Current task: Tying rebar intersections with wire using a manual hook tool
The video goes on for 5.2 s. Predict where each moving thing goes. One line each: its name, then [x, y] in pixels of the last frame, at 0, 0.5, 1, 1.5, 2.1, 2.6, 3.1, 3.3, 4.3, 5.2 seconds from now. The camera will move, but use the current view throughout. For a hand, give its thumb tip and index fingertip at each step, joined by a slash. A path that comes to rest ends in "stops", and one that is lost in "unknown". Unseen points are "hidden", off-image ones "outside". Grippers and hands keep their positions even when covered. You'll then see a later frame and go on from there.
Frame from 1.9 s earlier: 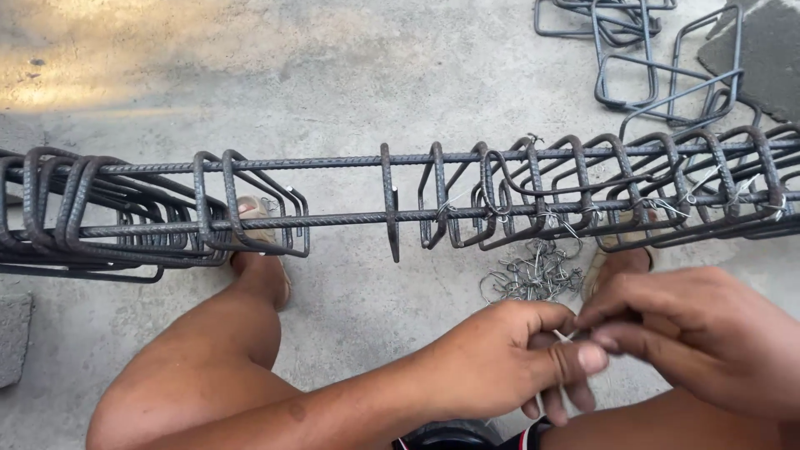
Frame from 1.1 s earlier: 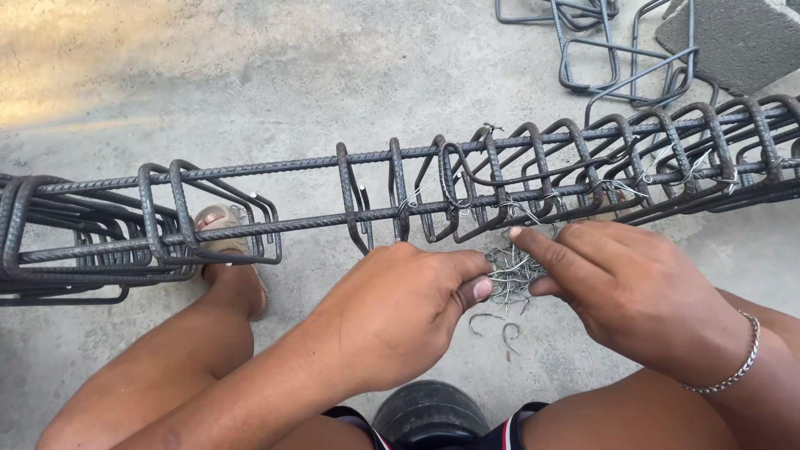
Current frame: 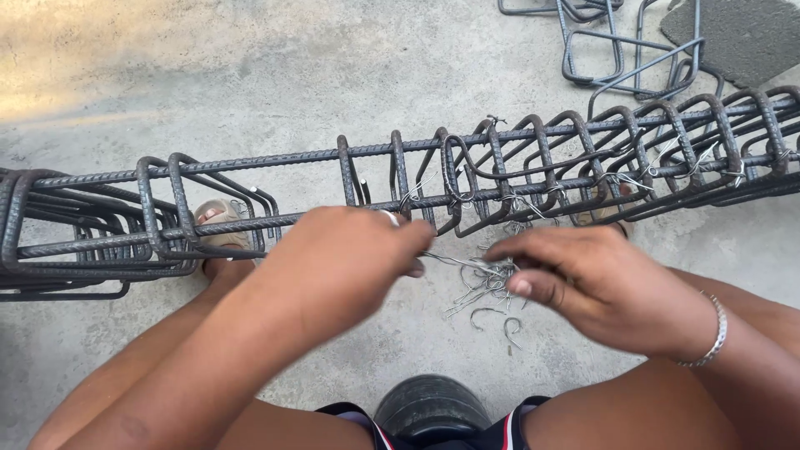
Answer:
steel tying hook with loop handle: [519, 174] [519, 174] [519, 174] [519, 174] [519, 174] [519, 174] [519, 174] [519, 174] [519, 174] [490, 174]
folded tie wire: [456, 261] [470, 231] [496, 243] [510, 229] [507, 232] [484, 211] [480, 195] [500, 213] [535, 208] [304, 229]
left hand: [401, 264]/[404, 257] [439, 281]/[437, 289] [486, 271]/[486, 283] [485, 291]/[488, 244] [505, 260]/[502, 265] [494, 248]/[499, 245] [474, 230]/[483, 227] [489, 248]/[496, 257] [506, 273]/[507, 280] [291, 258]/[292, 268]
right hand: [512, 284]/[496, 258] [499, 228]/[475, 225] [526, 204]/[502, 208] [518, 242]/[515, 198] [543, 240]/[535, 204] [517, 284]/[522, 278] [497, 270]/[505, 263] [531, 236]/[513, 184] [536, 229]/[558, 203] [498, 189]/[495, 165]

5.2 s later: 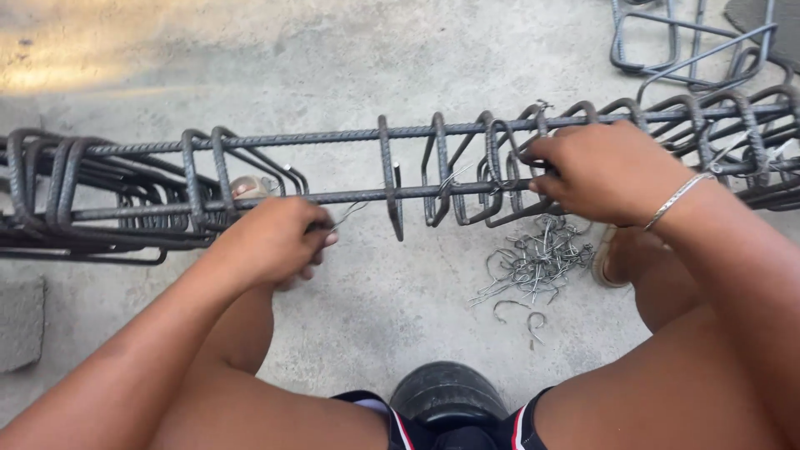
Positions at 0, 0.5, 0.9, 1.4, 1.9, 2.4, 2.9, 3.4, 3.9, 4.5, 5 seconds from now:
steel tying hook with loop handle: [538, 165] [678, 159] [572, 61] [512, 73] [455, 130] [418, 334] [470, 351] [399, 316] [354, 313] [364, 304] [405, 348]
folded tie wire: [344, 215] [375, 221] [378, 214] [380, 215] [374, 214] [401, 202] [406, 185] [405, 209] [419, 204] [435, 198] [399, 191]
left hand: [330, 244]/[330, 254] [363, 241]/[368, 242] [370, 236]/[374, 239] [372, 232]/[379, 236] [362, 234]/[352, 246] [375, 215]/[389, 215] [364, 225]/[387, 216] [414, 179]/[416, 187] [442, 203]/[442, 207] [429, 211]/[438, 183] [387, 233]/[388, 104]
right hand: [545, 181]/[542, 156] [759, 100]/[719, 38] outside outside [530, 98]/[462, 57] outside/[446, 428] outside/[392, 447] [372, 427]/[384, 412] [323, 405]/[333, 394] [328, 422]/[331, 405] [334, 445]/[317, 438]

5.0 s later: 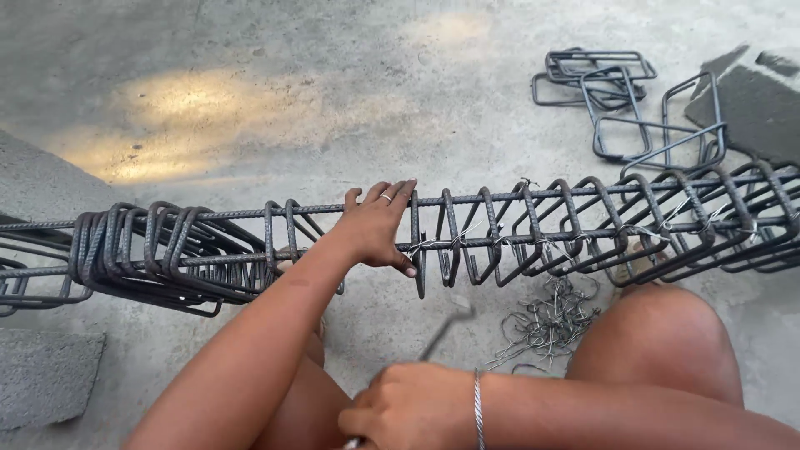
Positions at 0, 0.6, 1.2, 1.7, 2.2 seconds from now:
steel tying hook with loop handle: [428, 352] [584, 373] [544, 347] hidden hidden
left hand: [410, 280]/[414, 178] [412, 280]/[409, 184] [407, 271]/[417, 184] [407, 231]/[420, 178] [401, 242]/[401, 177]
right hand: [365, 445]/[351, 436] [478, 411]/[481, 402] [575, 361]/[578, 354] outside outside

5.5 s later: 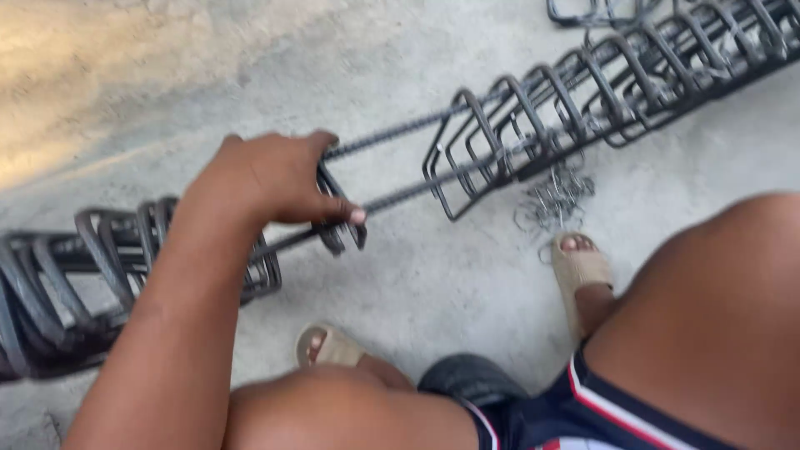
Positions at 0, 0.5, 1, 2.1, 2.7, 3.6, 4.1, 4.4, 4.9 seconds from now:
steel tying hook with loop handle: hidden outside [506, 84] [579, 115] [565, 160] [639, 185] [689, 119] [703, 130] [591, 196]
rectangular rebar stirrup: [340, 202] [352, 238] [387, 180] [416, 159] [401, 168] [394, 169] [386, 165] [404, 156] [404, 156]
left hand: [357, 221]/[322, 149] [364, 235]/[303, 125] [392, 221]/[334, 125] [430, 239]/[394, 116] [415, 218]/[376, 114] [402, 219]/[369, 112] [397, 197]/[361, 110] [369, 253]/[363, 210] [385, 281]/[374, 236]

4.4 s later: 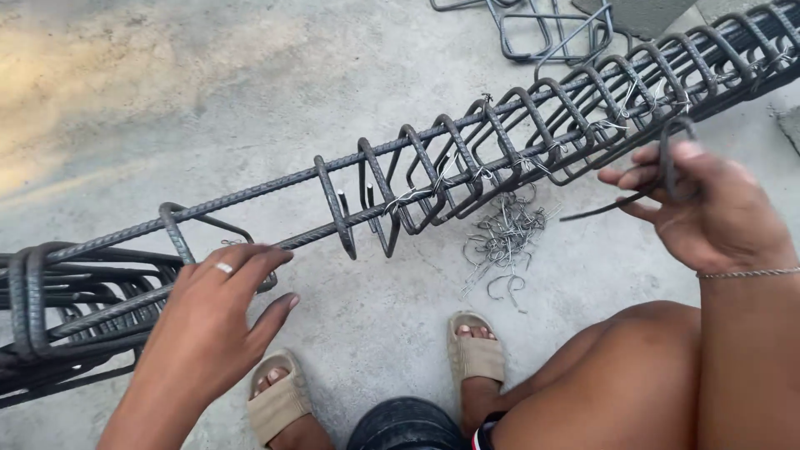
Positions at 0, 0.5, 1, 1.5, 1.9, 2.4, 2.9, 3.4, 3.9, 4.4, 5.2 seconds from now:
steel tying hook with loop handle: [638, 195] [548, 242] [547, 248] [536, 247] [528, 238] [529, 237] [544, 233] [544, 210] [509, 262] [525, 227] [496, 167]
folded tie wire: hidden hidden hidden hidden hidden hidden hidden hidden [424, 295] [352, 327] [409, 281]
left hand: [290, 306]/[287, 260] [301, 338]/[296, 287] [313, 347]/[311, 302] [322, 353]/[320, 304] [324, 360]/[324, 305] [325, 366]/[327, 308] [321, 363]/[322, 309] [331, 349]/[335, 292] [352, 336]/[352, 272] [353, 343]/[358, 281] [432, 319]/[391, 351]
right hand: [684, 147]/[649, 156] [567, 224]/[573, 235] [555, 234]/[564, 245] [548, 236]/[555, 245] [547, 224]/[546, 235] [545, 221]/[543, 232] [554, 220]/[556, 230] [546, 209]/[560, 215] [544, 305]/[535, 284] [595, 200]/[605, 176] [497, 82]/[512, 49]

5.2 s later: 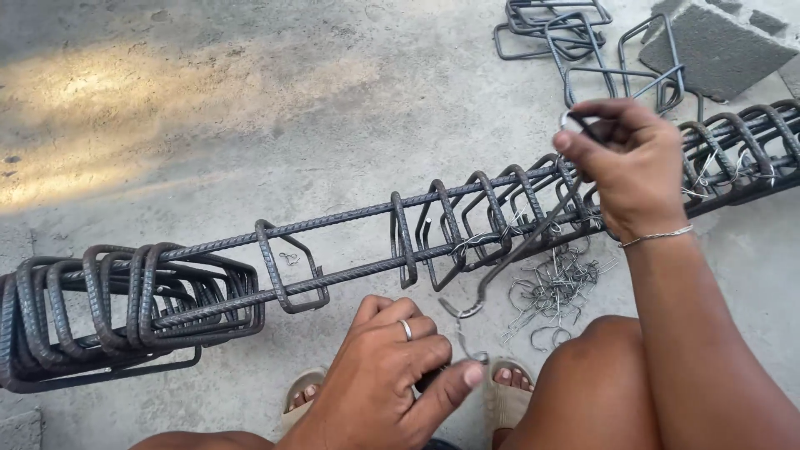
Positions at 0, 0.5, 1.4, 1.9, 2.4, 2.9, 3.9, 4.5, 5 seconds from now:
steel tying hook with loop handle: [550, 219] [495, 335] [483, 326] [475, 320] [479, 323] [457, 348] [496, 424] [485, 371] [477, 332]
folded tie wire: [462, 328] [380, 374] [446, 350] [488, 388] [477, 372] [474, 381] [458, 387] [419, 376] [419, 371]
left hand: [486, 370]/[438, 395] [367, 390]/[342, 409] [420, 335]/[461, 378] [453, 366]/[467, 427] [449, 372]/[476, 432] [468, 417]/[494, 417] [470, 435]/[468, 419] [432, 432]/[440, 384] [435, 406]/[436, 383]
right hand: [559, 139]/[576, 110] [529, 291]/[508, 287] [475, 382]/[467, 360] [477, 409]/[511, 405] [482, 364]/[472, 340] [478, 383]/[461, 357] [483, 385]/[459, 366] [447, 368]/[449, 355] [461, 351]/[441, 312]

